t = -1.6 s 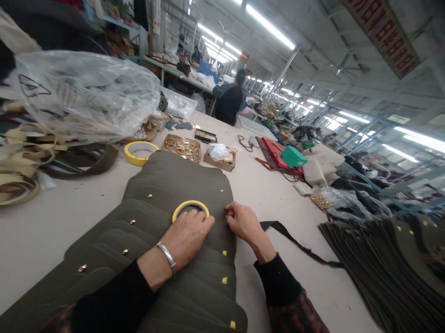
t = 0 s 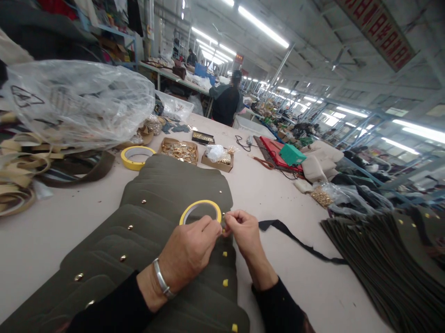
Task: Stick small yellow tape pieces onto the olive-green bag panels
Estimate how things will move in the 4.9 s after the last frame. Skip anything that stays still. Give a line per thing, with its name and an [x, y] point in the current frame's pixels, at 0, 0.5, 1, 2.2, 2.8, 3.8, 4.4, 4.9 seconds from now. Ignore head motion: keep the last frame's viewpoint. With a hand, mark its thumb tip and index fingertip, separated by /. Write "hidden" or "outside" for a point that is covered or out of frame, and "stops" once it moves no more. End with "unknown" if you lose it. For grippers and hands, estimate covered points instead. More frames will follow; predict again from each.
yellow tape roll: [200, 216] [189, 216] [187, 213] [193, 215] [192, 215] [189, 210] [186, 211] [185, 204]
small yellow tape piece: [223, 216] [223, 215] [223, 213] hidden hidden [222, 233] [222, 233] hidden
small yellow tape piece: hidden hidden hidden hidden [213, 222] [223, 206] [222, 208] [223, 221]
left hand: [214, 229]/[214, 235] [199, 231]/[204, 234] [200, 225]/[204, 229] [205, 226]/[216, 207] [208, 224]/[209, 230] [199, 222]/[204, 225] [201, 220]/[203, 222] [198, 216]/[204, 215]
right hand: [226, 218]/[224, 222] [226, 214]/[223, 218] [228, 215]/[223, 216] [217, 226]/[210, 223] [219, 226]/[214, 229] [226, 205]/[227, 199] [226, 210]/[223, 218] [225, 215]/[221, 215]

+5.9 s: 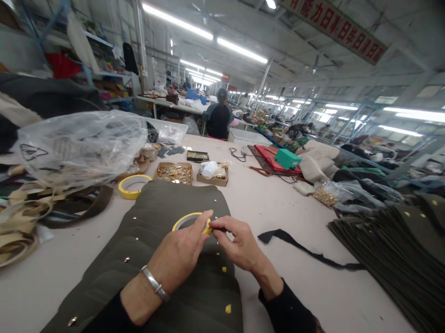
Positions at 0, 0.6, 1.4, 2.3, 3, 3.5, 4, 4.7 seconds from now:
small yellow tape piece: hidden [214, 227] [219, 239] hidden hidden [213, 249] stops
small yellow tape piece: hidden hidden hidden hidden hidden hidden [206, 232] [212, 224]
left hand: [206, 234]/[213, 213] [209, 232]/[212, 229] [202, 236]/[203, 239] [201, 241]/[203, 247] [202, 238]/[206, 241] [204, 238]/[210, 218] [203, 235]/[207, 240] [197, 240]/[202, 243]
right hand: [216, 232]/[208, 228] [220, 229]/[215, 233] [221, 236]/[222, 240] [220, 242]/[216, 238] [219, 243]/[220, 251] [214, 235]/[208, 233] [214, 237]/[209, 240] [216, 223]/[214, 227]

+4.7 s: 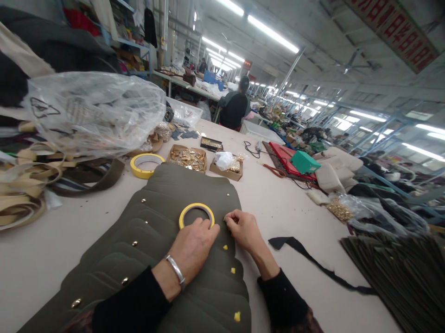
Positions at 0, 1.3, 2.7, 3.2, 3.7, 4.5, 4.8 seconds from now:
yellow tape roll: [197, 218] [201, 217] [201, 206] [200, 207] [199, 208] [199, 211] [202, 215]
small yellow tape piece: [225, 219] [227, 241] [227, 241] [227, 241] [227, 241] [227, 241] hidden
left hand: [208, 233]/[212, 237] [215, 230]/[222, 223] [212, 221]/[216, 222] [212, 222]/[217, 222] [213, 223]/[215, 224] [216, 224]/[216, 226] [214, 226]/[223, 223]
right hand: [228, 219]/[225, 222] [232, 227]/[225, 228] [238, 220]/[236, 224] [236, 224]/[232, 224] [236, 228]/[231, 229] [234, 224]/[232, 232] [236, 238]/[237, 247]

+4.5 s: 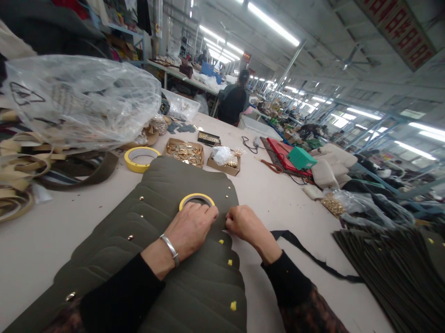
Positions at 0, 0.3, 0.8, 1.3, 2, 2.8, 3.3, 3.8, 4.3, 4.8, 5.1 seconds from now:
yellow tape roll: [197, 206] [200, 210] [201, 213] [201, 210] [199, 211] [196, 210] [196, 209] [197, 204] [204, 211] stops
small yellow tape piece: hidden hidden hidden [223, 219] [227, 208] [226, 208] [226, 211] [227, 219] [224, 224] stops
left hand: [213, 219]/[213, 220] [212, 220]/[220, 217] [214, 222]/[222, 204] [217, 221]/[218, 226] [209, 226]/[213, 230] [208, 224]/[212, 227] [211, 221]/[213, 225] [212, 216]/[221, 199] [215, 221]/[222, 202] [220, 224]/[226, 213] [221, 222]/[221, 225]
right hand: [231, 219]/[229, 226] [233, 232]/[234, 241] [225, 223]/[218, 223] [226, 222]/[223, 225] [229, 209]/[227, 213] [231, 210]/[227, 212] [230, 210]/[227, 214] [235, 217]/[230, 216] [231, 221]/[226, 228] [228, 224]/[222, 227] [230, 225]/[225, 228]

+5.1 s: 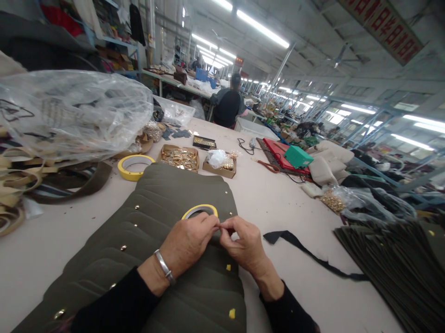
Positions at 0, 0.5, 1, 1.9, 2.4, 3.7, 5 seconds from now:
yellow tape roll: [200, 218] [197, 214] [196, 214] [190, 209] [199, 215] [196, 213] [202, 213]
small yellow tape piece: [218, 225] [233, 214] [230, 211] hidden hidden [227, 231] [227, 231]
small yellow tape piece: hidden hidden hidden hidden hidden [229, 207] [229, 221]
left hand: [216, 226]/[217, 229] [207, 229]/[211, 233] [206, 230]/[210, 234] [203, 221]/[207, 223] [213, 226]/[224, 208] [208, 226]/[211, 230] [214, 219]/[219, 218]
right hand: [226, 229]/[221, 232] [236, 212]/[235, 218] [233, 213]/[231, 211] [235, 221]/[231, 227] [227, 225]/[220, 219] [230, 208]/[229, 210] [232, 222]/[230, 227]

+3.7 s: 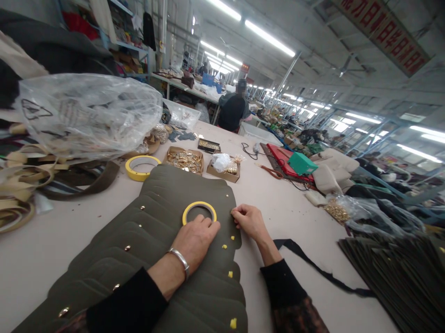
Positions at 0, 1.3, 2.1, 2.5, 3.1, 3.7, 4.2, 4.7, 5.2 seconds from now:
small yellow tape piece: [232, 212] [232, 226] hidden hidden hidden hidden hidden hidden hidden
small yellow tape piece: hidden hidden [218, 224] [233, 216] [227, 202] stops
left hand: [211, 230]/[214, 234] [218, 224]/[223, 223] [215, 226]/[220, 222] [220, 226]/[219, 230] [210, 226]/[214, 229] [210, 226]/[215, 229] [212, 222]/[221, 202] [214, 226]/[222, 212] [217, 222]/[219, 226]
right hand: [233, 213]/[232, 215] [235, 228]/[233, 232] [226, 229]/[220, 232] [233, 215]/[231, 218] [229, 204]/[226, 207] [228, 206]/[225, 209] [232, 205]/[226, 201] [225, 227]/[218, 228] [227, 224]/[222, 225]

